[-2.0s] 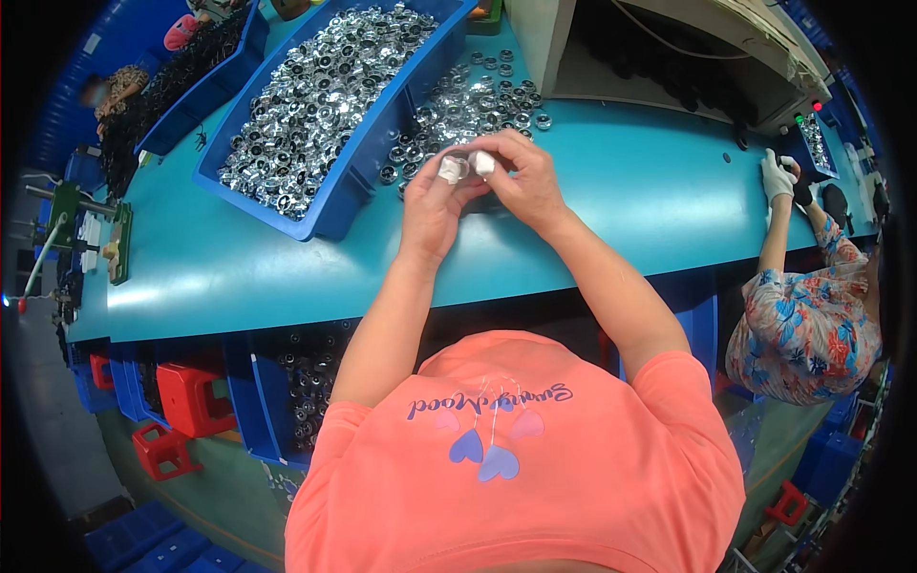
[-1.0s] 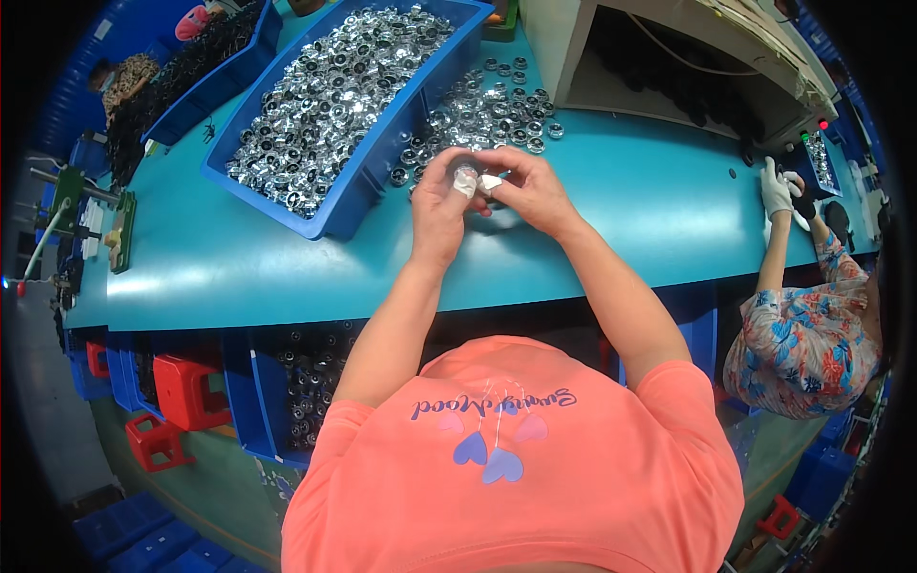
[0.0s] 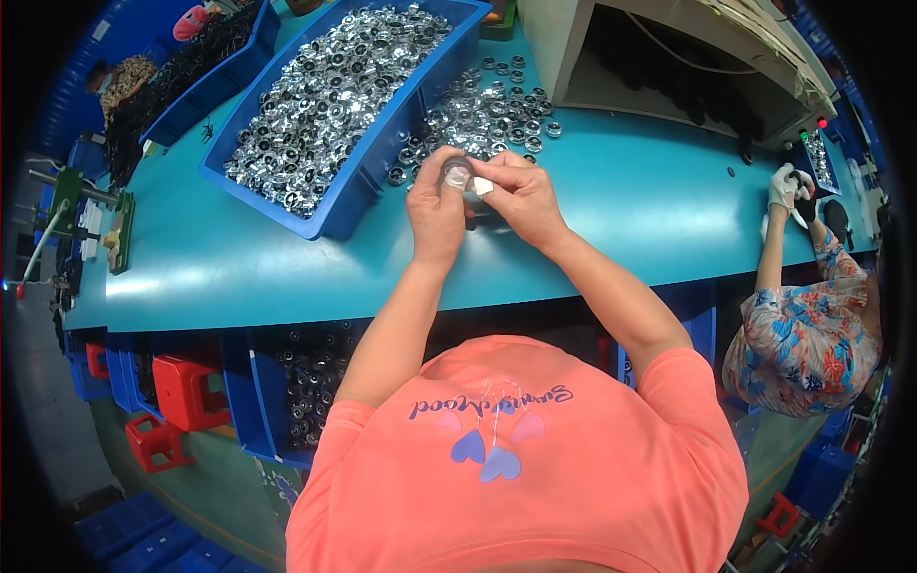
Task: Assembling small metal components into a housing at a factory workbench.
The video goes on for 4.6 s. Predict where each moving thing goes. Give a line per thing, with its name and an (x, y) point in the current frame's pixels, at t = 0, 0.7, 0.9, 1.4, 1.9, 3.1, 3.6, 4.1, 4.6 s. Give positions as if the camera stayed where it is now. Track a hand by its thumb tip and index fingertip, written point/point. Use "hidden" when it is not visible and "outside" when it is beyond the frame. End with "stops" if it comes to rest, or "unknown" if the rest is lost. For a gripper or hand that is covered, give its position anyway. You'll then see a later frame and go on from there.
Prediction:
black rubber tire: hidden hidden hidden hidden hidden hidden hidden (585, 96) (597, 111)
left hand: (463, 170)/(465, 156) (462, 168)/(467, 156) (467, 170)/(471, 156) (459, 172)/(466, 156) (486, 188)/(468, 145) (299, 365)/(277, 351) (427, 262)/(426, 245) (440, 261)/(444, 250) (456, 259)/(461, 244)
right hand: (478, 189)/(467, 165) (482, 188)/(472, 163) (485, 184)/(474, 161) (484, 190)/(470, 167) (489, 174)/(473, 156) (593, 92)/(589, 79) (551, 71)/(550, 48) (576, 108)/(577, 87) (584, 133)/(595, 88)

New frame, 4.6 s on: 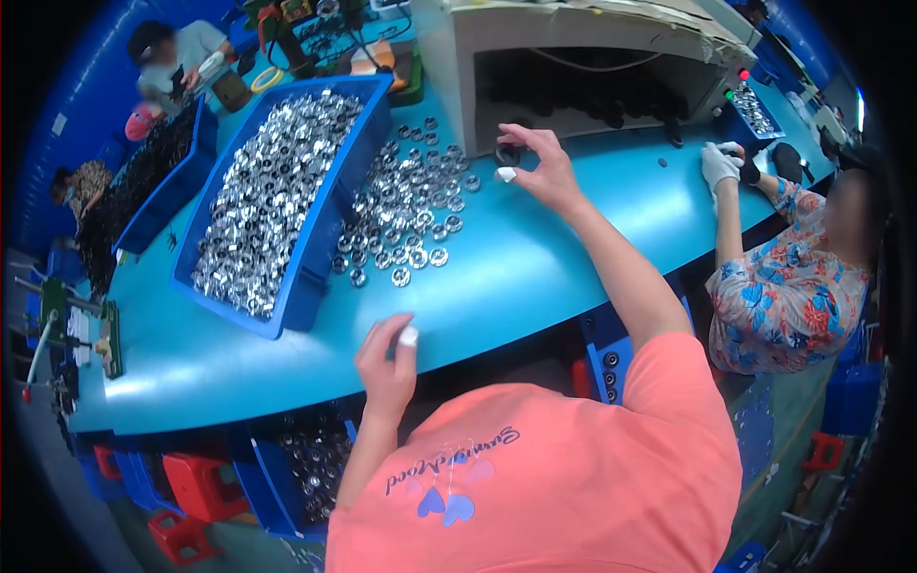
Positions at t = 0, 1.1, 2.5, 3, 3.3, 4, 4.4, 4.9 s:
black rubber tire: (507, 153) (411, 281) (391, 281) (387, 283) stops
chrome wheel hub: hidden (472, 188) (401, 270) (395, 284) (397, 284) (390, 293) stops
left hand: (405, 329)/(407, 314) (380, 276)/(412, 253) (372, 286)/(394, 266) (382, 293)/(384, 265) (385, 294)/(386, 265) stops
right hand: (501, 178)/(500, 132) (473, 201)/(465, 182) (411, 280)/(399, 259) (406, 291)/(396, 275) (408, 292)/(400, 275) (409, 300)/(384, 274) (404, 304)/(390, 286) (407, 297)/(393, 278)

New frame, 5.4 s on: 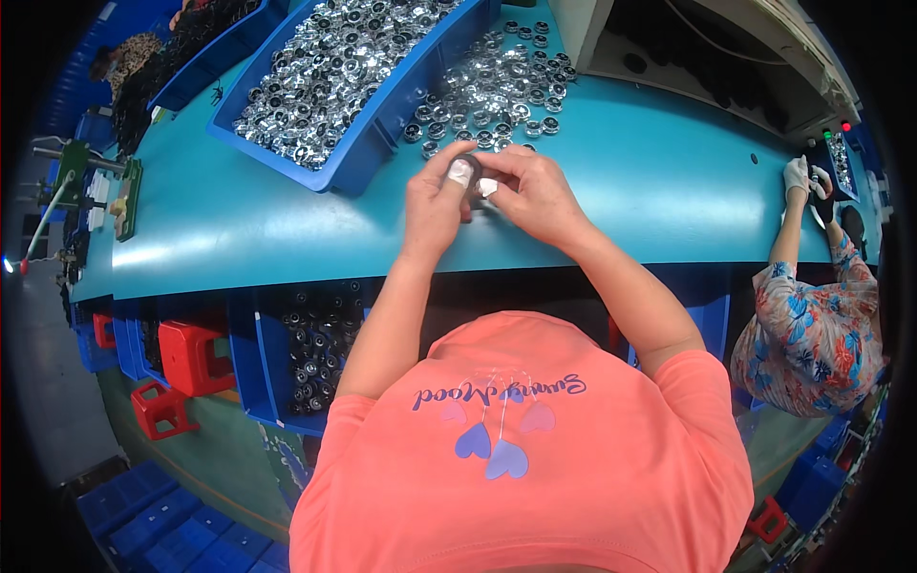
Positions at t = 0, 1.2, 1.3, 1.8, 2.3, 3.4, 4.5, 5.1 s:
black rubber tire: (467, 169) (465, 176) (463, 174) (468, 175) (442, 180) (411, 217) (453, 208) hidden
chrome wheel hub: hidden hidden (466, 175) (455, 178) (445, 180) (411, 215) (454, 211) hidden
black rubber tire: (635, 63) (635, 63) (635, 63) (635, 63) (635, 63) (572, 122) (492, 211) (502, 173)
left hand: (465, 166)/(475, 153) (469, 186)/(464, 152) (471, 188)/(461, 151) (472, 188)/(464, 149) (464, 195)/(437, 164) (438, 234)/(415, 190) (416, 197)/(461, 223) (297, 343)/(278, 331)
right hand: (488, 187)/(472, 165) (472, 178)/(459, 165) (472, 181)/(458, 163) (473, 177)/(463, 165) (584, 96)/(575, 84) (583, 137)/(565, 115) (462, 223)/(456, 216) (529, 107)/(467, 131)

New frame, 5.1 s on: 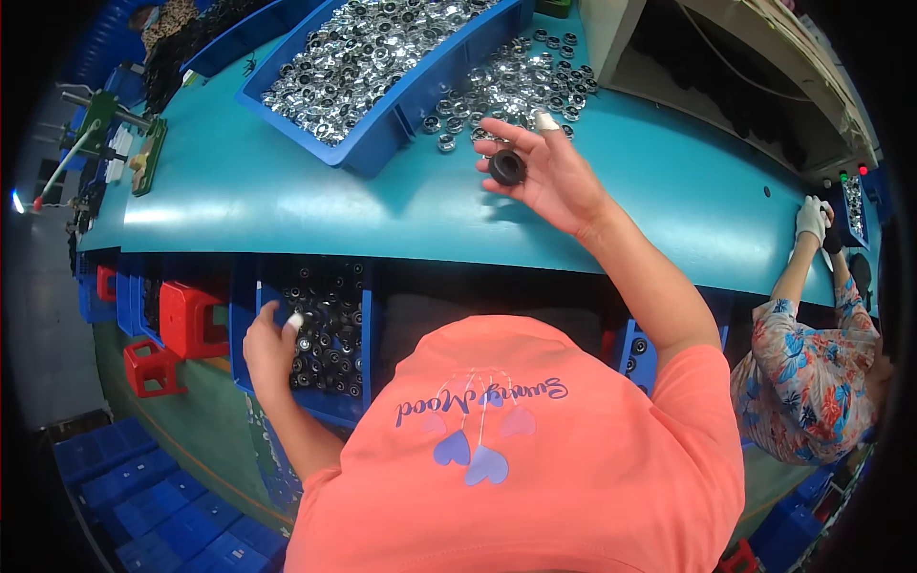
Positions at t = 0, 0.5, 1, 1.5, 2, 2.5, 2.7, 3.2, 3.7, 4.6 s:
black rubber tire: (507, 168) (496, 171) (470, 169) (468, 169) (474, 170) (474, 172) (471, 172) (470, 177) (490, 180) (482, 175)
chrome wheel hub: hidden hidden (541, 150) (537, 145) (534, 144) (517, 159) (514, 167) (504, 180) (511, 166) (501, 171)
left hand: (294, 312)/(277, 297) (506, 197)/(489, 158) (488, 189)/(466, 150) (447, 177)/(478, 156) (456, 180)/(474, 144) (457, 188)/(469, 149) (465, 193)/(468, 153) (478, 190)/(466, 164) (477, 183)/(501, 162) (468, 183)/(493, 158)
right hand: (543, 110)/(483, 127) (554, 123)/(500, 124) (537, 163)/(535, 139) (543, 156)/(532, 136) (546, 145)/(525, 131) (534, 168)/(509, 145) (531, 177)/(506, 152) (512, 192)/(495, 166) (512, 182)/(506, 151) (505, 189)/(501, 161)

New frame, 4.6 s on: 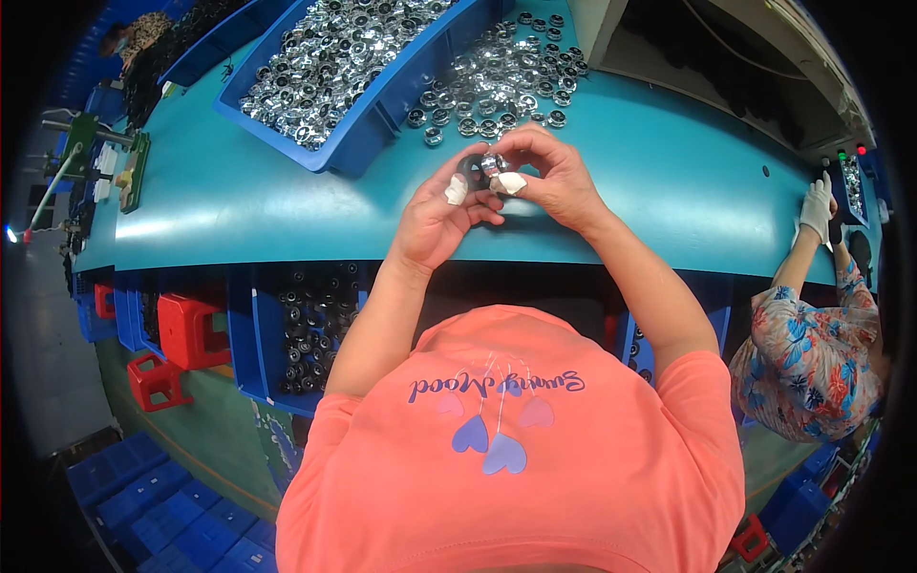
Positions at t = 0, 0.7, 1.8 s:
chrome wheel hub: (493, 165) (472, 175) (487, 173)
left hand: (458, 179)/(483, 150) (481, 174)/(481, 151) (473, 162)/(484, 147)

